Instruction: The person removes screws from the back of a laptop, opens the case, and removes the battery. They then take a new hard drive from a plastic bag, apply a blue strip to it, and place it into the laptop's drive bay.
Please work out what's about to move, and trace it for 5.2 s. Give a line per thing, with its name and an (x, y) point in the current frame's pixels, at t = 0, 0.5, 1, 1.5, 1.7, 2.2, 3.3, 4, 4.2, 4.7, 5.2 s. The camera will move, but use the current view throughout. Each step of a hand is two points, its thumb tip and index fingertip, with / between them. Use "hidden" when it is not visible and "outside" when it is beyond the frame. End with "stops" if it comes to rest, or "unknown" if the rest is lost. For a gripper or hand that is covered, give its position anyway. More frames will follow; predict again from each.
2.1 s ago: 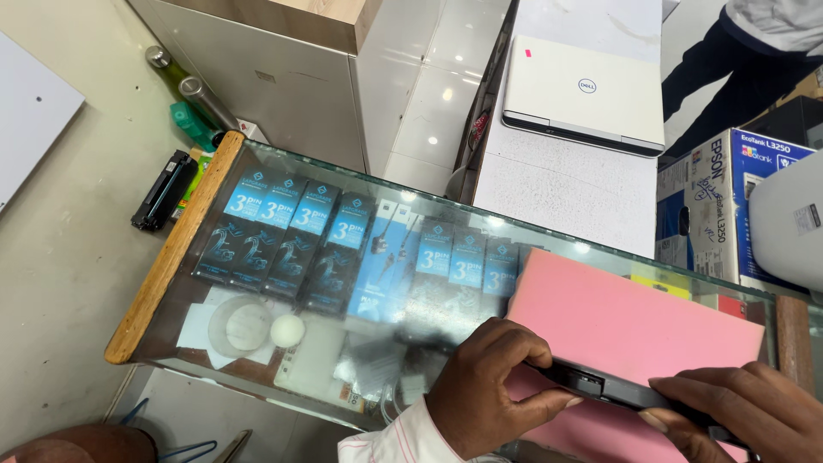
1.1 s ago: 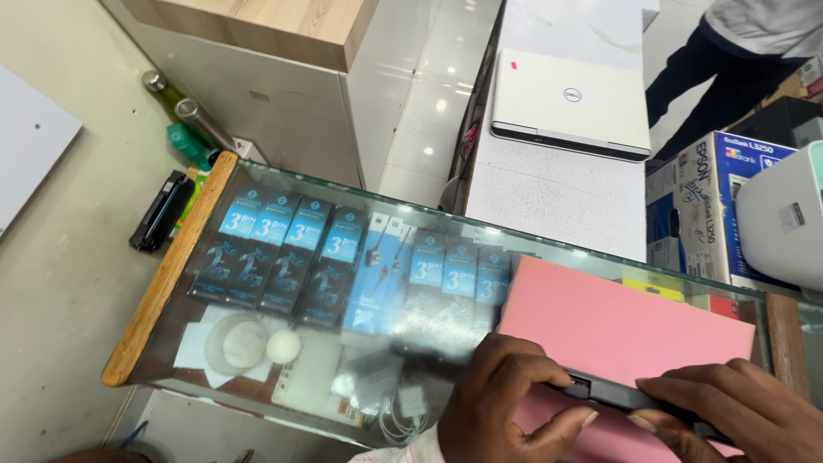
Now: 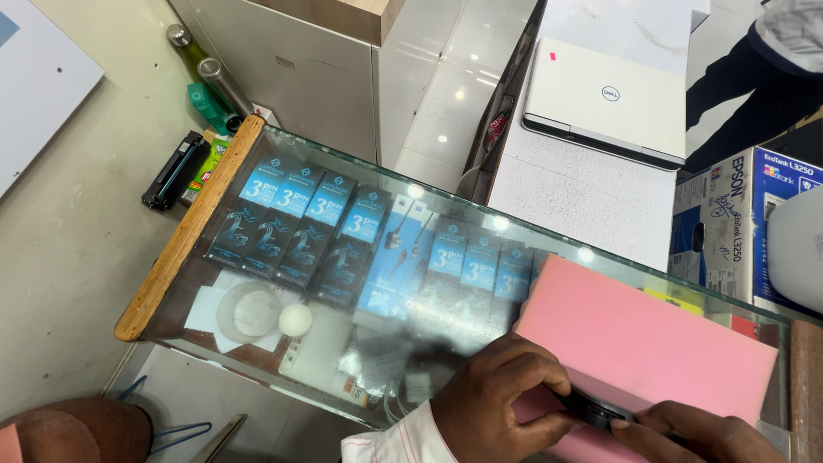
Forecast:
black laptop: (604, 415) (601, 422) (600, 427) (593, 407) (594, 403) (607, 393) (698, 375) (727, 384) (732, 386) (729, 396) (706, 392)
black laptop bottom cover: (598, 422) (596, 429) (596, 433) (589, 415) (589, 416) (604, 404) (675, 398) (710, 416) (713, 417) (735, 432) (717, 430)
left hand: (568, 428)/(556, 394) (556, 419)/(542, 385) (557, 419)/(545, 384) (547, 398)/(526, 364) (538, 392)/(519, 363) (595, 438)/(560, 367) (550, 331)/(541, 324) (604, 337)/(574, 327) (642, 362)/(618, 356) (767, 456)/(765, 429) (760, 452)/(755, 432)
right hand: (637, 431)/(634, 414) (635, 433)/(645, 425) (638, 447)/(653, 441) (644, 424)/(653, 414) (657, 437)/(647, 402) (663, 436)/(624, 402) outside outside outside outside outside/(802, 437)

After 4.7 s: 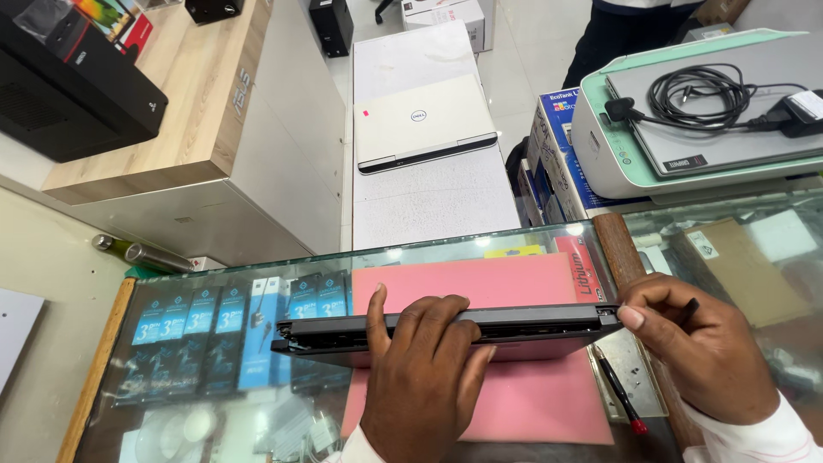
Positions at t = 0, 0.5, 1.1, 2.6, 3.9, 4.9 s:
black laptop: (486, 319) (480, 325) (479, 335) (476, 354) (462, 348) (440, 325)
black laptop bottom cover: (502, 347) (503, 352) (502, 355) (507, 369) (497, 370) (443, 366)
thin black pry tool: (687, 311) (682, 328) (667, 339) hidden hidden hidden
left hand: (491, 357)/(472, 336) (486, 356)/(472, 341) (490, 366)/(477, 354) (460, 380)/(436, 375) (471, 377)/(447, 369) (327, 368)/(308, 355)
right hand: (632, 313)/(631, 312) (633, 322)/(619, 319) (621, 336)/(610, 337) (588, 388)/(608, 359) (565, 387)/(586, 363) (574, 380)/(579, 351)

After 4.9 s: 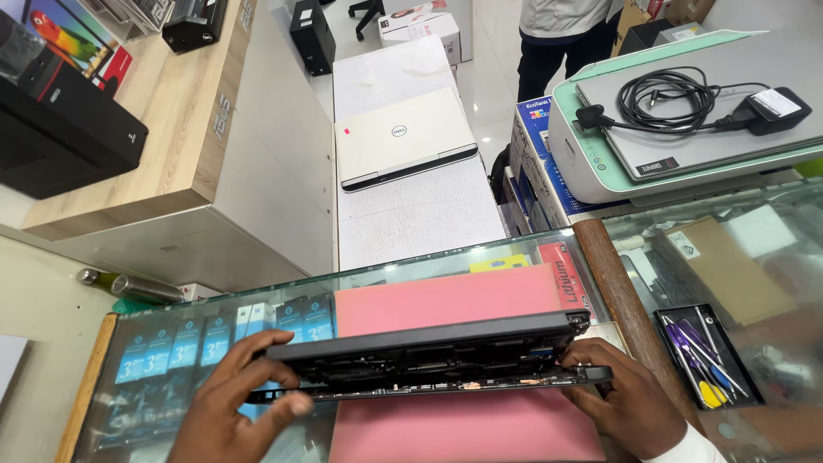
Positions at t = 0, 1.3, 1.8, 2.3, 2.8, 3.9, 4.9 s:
black laptop: (427, 345) (294, 413) (343, 435) (342, 390) (361, 398) outside outside
black laptop bottom cover: (431, 388) (443, 362) (455, 379) (446, 363) (455, 374) (458, 384) (443, 350)
left hand: (309, 402)/(290, 388) (304, 311)/(335, 302) (356, 318)/(345, 327) (357, 332)/(336, 342) (357, 394)/(349, 398) (361, 442)/(349, 441) (318, 425)/(306, 420)
right hand: (565, 392)/(567, 362) (548, 353)/(572, 338) (537, 356)/(570, 358) (535, 354)/(567, 354) (550, 373)/(570, 367) (581, 408)/(603, 411) (616, 370)/(629, 366)

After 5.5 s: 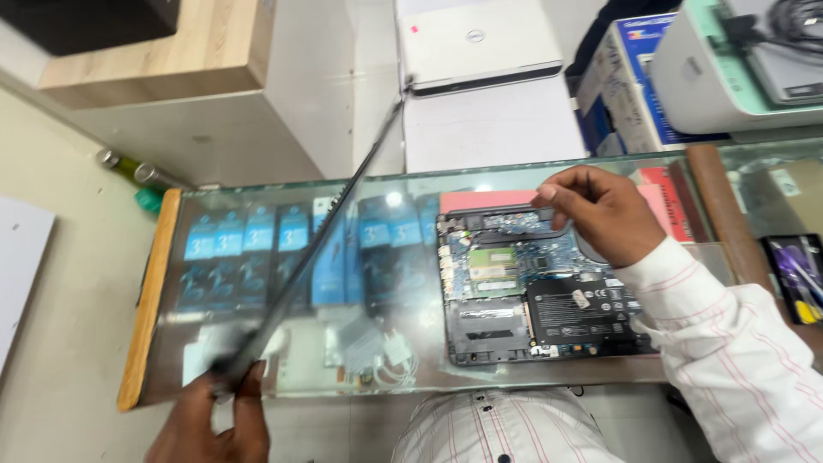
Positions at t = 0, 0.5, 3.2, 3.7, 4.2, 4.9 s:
black laptop: (547, 286) (547, 286) (582, 276) (571, 281) (562, 281) (562, 281)
black laptop bottom cover: (315, 244) (312, 278) (318, 271) stops
left hand: (256, 373)/(234, 359) (279, 378)/(288, 355) (469, 319)/(439, 297) (467, 325)/(438, 299) (484, 413)/(475, 401) (494, 348)/(478, 334)
right hand: (546, 190)/(541, 193) (673, 200)/(643, 210) unknown

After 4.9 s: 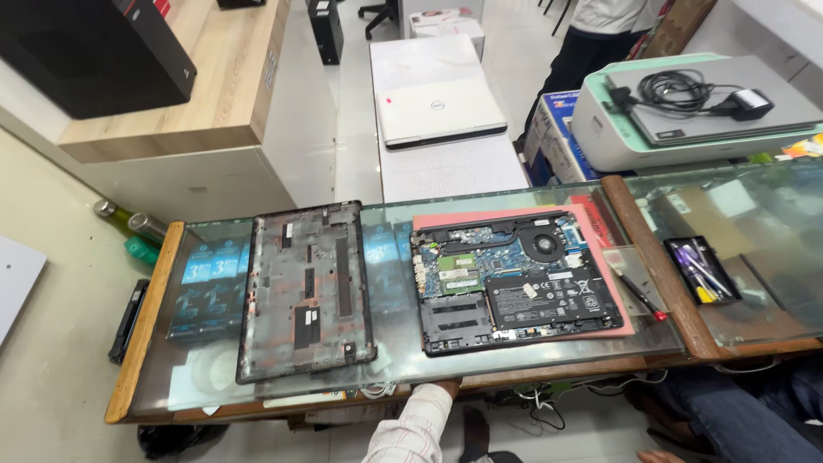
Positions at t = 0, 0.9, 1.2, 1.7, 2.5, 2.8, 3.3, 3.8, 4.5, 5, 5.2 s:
yellow-labelled SATA drive: hidden (410, 417) (393, 312) (349, 299) (334, 286) (322, 278) stops
clear zip bag with paper note: hidden hidden hidden hidden (461, 377) (391, 312) (351, 311) (359, 293) (340, 298) stops
left hand: (467, 354)/(453, 345) (418, 429)/(406, 412) (379, 343)/(387, 337) (340, 324)/(351, 314) (322, 312)/(340, 290) (352, 319)/(360, 296) (303, 299)/(315, 297) (317, 294)/(318, 284) (322, 291)/(327, 300) stops
right hand: (627, 437)/(624, 432) (478, 425)/(471, 419) (474, 394)/(466, 387) (469, 404)/(457, 377) (475, 384)/(476, 374) (410, 327)/(427, 303) (412, 312)/(404, 310) (382, 312)/(380, 317) (352, 315)/(351, 317) stops

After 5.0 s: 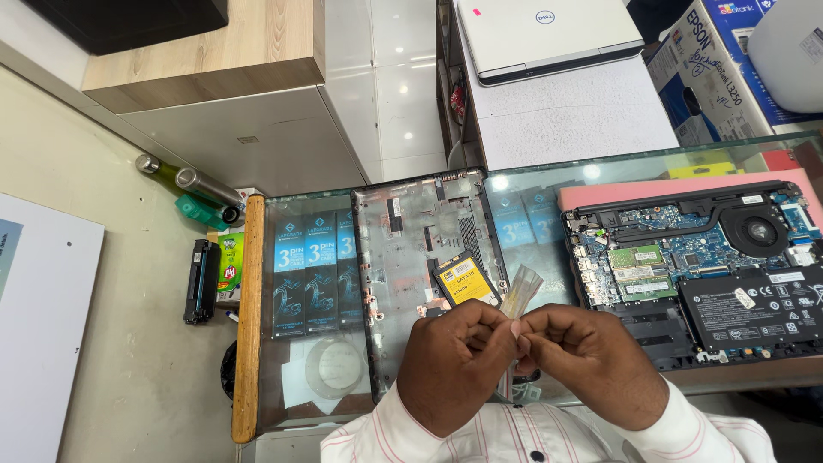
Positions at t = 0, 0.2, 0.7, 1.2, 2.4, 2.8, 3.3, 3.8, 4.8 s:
clear zip bag with paper note: (516, 322) (514, 324) (511, 328) (510, 320) (511, 312) (484, 313) (496, 307) (509, 315) (521, 320)
left hand: (512, 329)/(512, 337) (510, 330)/(509, 337) (511, 327)/(507, 331) (513, 331)/(507, 337) (482, 344)/(484, 350) (498, 354)/(496, 353) (458, 292)/(433, 253) (455, 302)/(471, 300) (463, 311)/(459, 328)
right hand: (526, 340)/(515, 343) (527, 342)/(515, 345) (522, 340)/(503, 329) (519, 347)/(518, 322) (556, 314)/(560, 308) (530, 347)/(509, 325) (523, 349)/(489, 306) (528, 330)/(502, 316) (518, 346)/(497, 322)

